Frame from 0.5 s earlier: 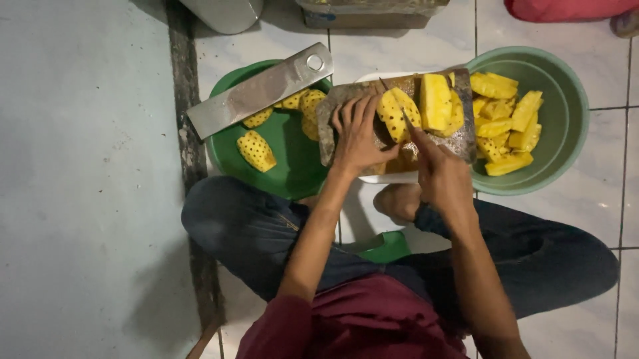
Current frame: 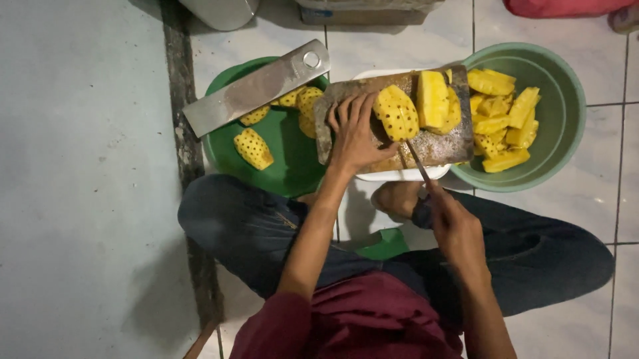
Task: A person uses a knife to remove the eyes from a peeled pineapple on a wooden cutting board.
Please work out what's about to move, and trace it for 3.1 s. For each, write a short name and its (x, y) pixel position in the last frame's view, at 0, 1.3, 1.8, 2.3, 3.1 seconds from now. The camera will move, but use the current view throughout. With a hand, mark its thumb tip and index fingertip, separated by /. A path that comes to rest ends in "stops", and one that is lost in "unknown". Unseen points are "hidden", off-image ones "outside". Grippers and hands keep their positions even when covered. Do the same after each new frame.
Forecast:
kitchen knife: (428, 183) (406, 131) (435, 200) (427, 164) (412, 142)
right hand: (435, 207)/(430, 182) (414, 158)/(406, 135) (439, 231)/(440, 203) (434, 197)/(433, 170) (420, 172)/(416, 143)

